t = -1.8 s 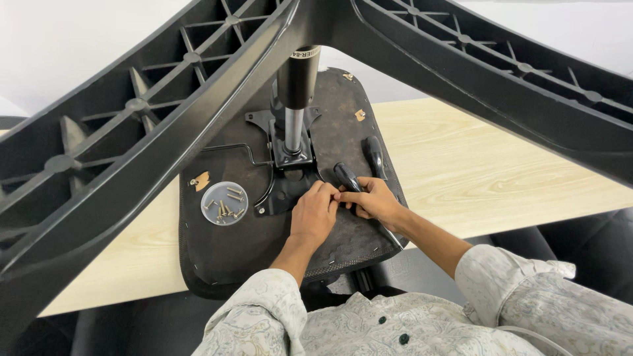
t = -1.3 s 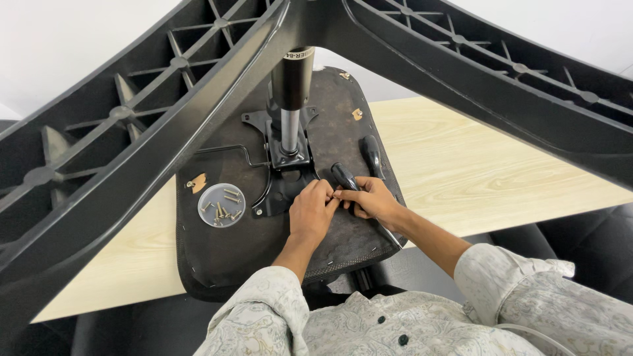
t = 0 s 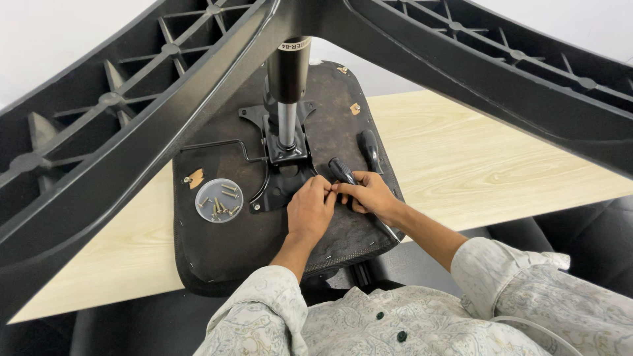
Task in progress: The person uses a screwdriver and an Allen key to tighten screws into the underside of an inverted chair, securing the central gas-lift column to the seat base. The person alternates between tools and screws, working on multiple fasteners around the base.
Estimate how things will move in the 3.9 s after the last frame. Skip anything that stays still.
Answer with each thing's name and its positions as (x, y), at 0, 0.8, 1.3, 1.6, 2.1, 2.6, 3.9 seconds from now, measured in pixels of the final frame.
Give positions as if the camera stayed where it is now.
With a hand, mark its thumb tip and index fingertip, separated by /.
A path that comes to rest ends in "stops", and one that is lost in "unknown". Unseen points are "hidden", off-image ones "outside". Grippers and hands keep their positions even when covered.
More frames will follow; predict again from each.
black-handled Phillips screwdriver: (356, 191) (356, 190) (360, 181) (362, 155) (359, 151) (356, 153) (352, 149)
right hand: (338, 188)/(337, 190) (337, 187)/(339, 190) (351, 169)/(347, 166) (358, 142)/(362, 138) (359, 141)/(369, 130) (356, 143)/(364, 130) (339, 152)/(354, 141)

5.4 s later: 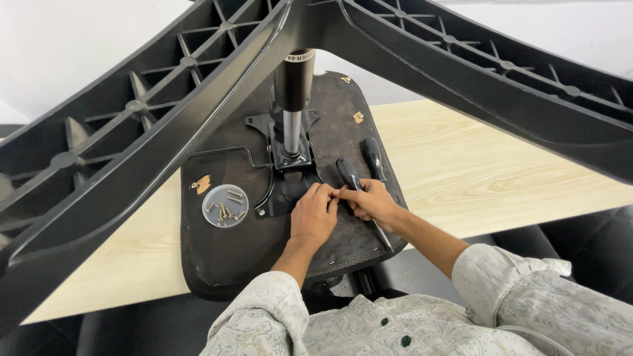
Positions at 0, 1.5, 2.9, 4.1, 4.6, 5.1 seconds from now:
black-handled flathead screwdriver: (378, 174) (378, 174) (378, 174) (376, 150) (371, 152) (366, 150)
right hand: (336, 192)/(344, 198) (338, 192)/(346, 199) (366, 177)/(386, 163) (375, 148)/(393, 137) (370, 152)/(388, 135) (359, 150)/(387, 131)

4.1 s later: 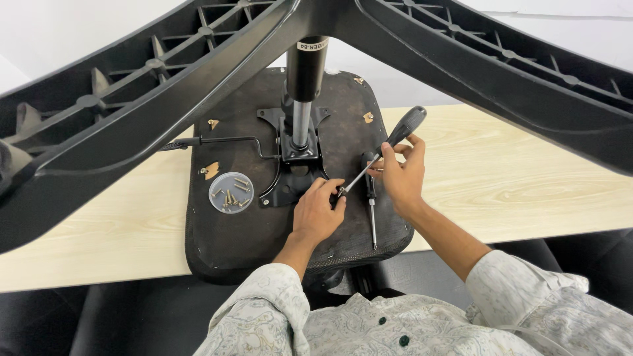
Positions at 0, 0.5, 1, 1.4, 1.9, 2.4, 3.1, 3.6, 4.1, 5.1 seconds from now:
black-handled flathead screwdriver: (386, 147) (381, 149) (377, 146) (369, 149) (364, 151) (360, 155) (355, 159) (353, 160) (358, 158) (360, 159)
right hand: (385, 146)/(404, 135) (379, 148)/(400, 133) (369, 146)/(399, 128) (361, 151)/(380, 132) (352, 156)/(365, 141) (350, 159)/(361, 145) (341, 164)/(364, 160) (341, 167)/(355, 162) (344, 165)/(357, 161) (351, 166)/(350, 148)

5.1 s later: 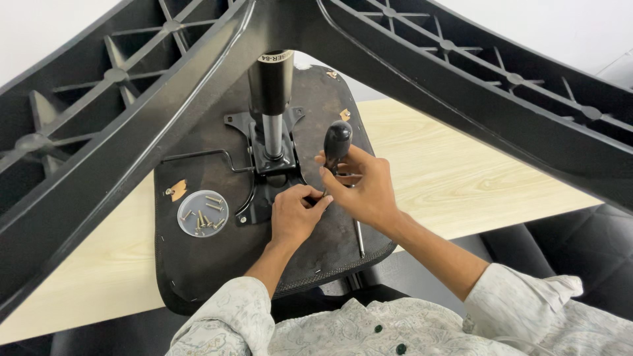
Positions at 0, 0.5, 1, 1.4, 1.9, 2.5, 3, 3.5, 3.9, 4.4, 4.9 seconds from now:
black-handled flathead screwdriver: (331, 165) (337, 158) (335, 160) (337, 159) (328, 163) (322, 169) (334, 158) (344, 180) (340, 186) stops
right hand: (324, 172)/(322, 153) (328, 163)/(331, 146) (322, 168)/(330, 153) (324, 165)/(333, 154) (315, 173)/(331, 163) (312, 179)/(336, 174) (331, 171)/(331, 154) (330, 181)/(336, 189) (324, 191)/(328, 191) (324, 192)/(331, 195) (326, 194)/(336, 199)

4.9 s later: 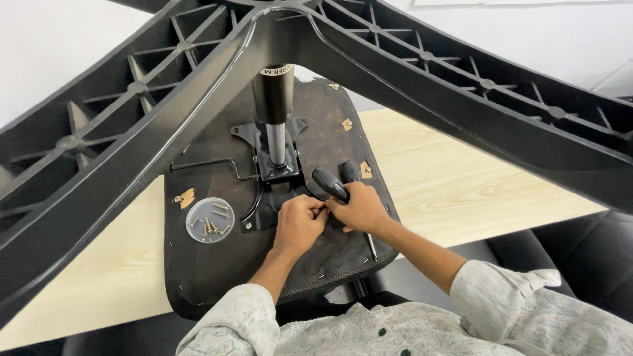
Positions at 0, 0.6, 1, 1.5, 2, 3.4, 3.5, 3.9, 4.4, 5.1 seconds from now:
black-handled flathead screwdriver: (345, 197) (358, 186) (357, 157) (354, 163) (346, 169) (346, 199) (346, 199) (349, 184) (304, 188) (265, 180)
small metal screw: hidden (322, 208) (321, 209) (321, 208) (322, 208) (318, 208) (320, 209) (305, 218) (305, 218) hidden
left hand: (325, 212)/(323, 203) (328, 210)/(324, 204) (331, 210)/(326, 199) (331, 208)/(326, 200) (331, 208)/(326, 199) (324, 209)/(324, 199) (324, 208)/(321, 201) (324, 213)/(313, 199) (258, 228)/(249, 217) (249, 230)/(243, 223)
right hand: (328, 201)/(338, 206) (345, 173)/(336, 167) (357, 145)/(361, 135) (351, 159)/(351, 148) (345, 165)/(342, 153) (327, 203)/(332, 206) (328, 204)/(334, 207) (335, 186)/(329, 182) (289, 194)/(283, 181) (256, 187)/(267, 167)

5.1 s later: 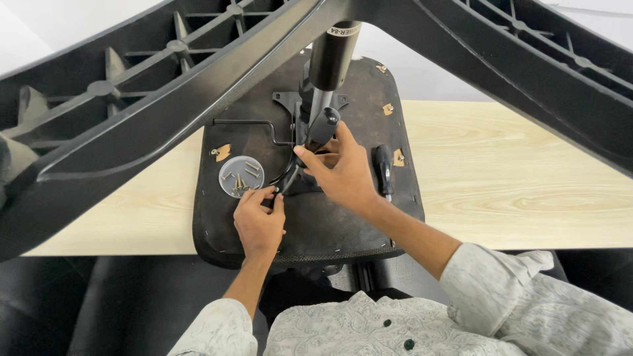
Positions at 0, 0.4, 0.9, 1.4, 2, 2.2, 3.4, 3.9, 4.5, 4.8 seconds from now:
black-handled flathead screwdriver: (309, 148) (290, 149) (265, 154) (260, 146) (291, 135) (309, 155) (327, 216) (333, 219) stops
right hand: (299, 152)/(312, 136) (278, 149)/(297, 133) (255, 162)/(263, 130) (251, 157)/(257, 121) (278, 140)/(271, 113) (290, 154)/(289, 140) (331, 224)/(322, 204) (314, 220)/(325, 194) (380, 177)/(397, 158) (380, 169)/(399, 148)

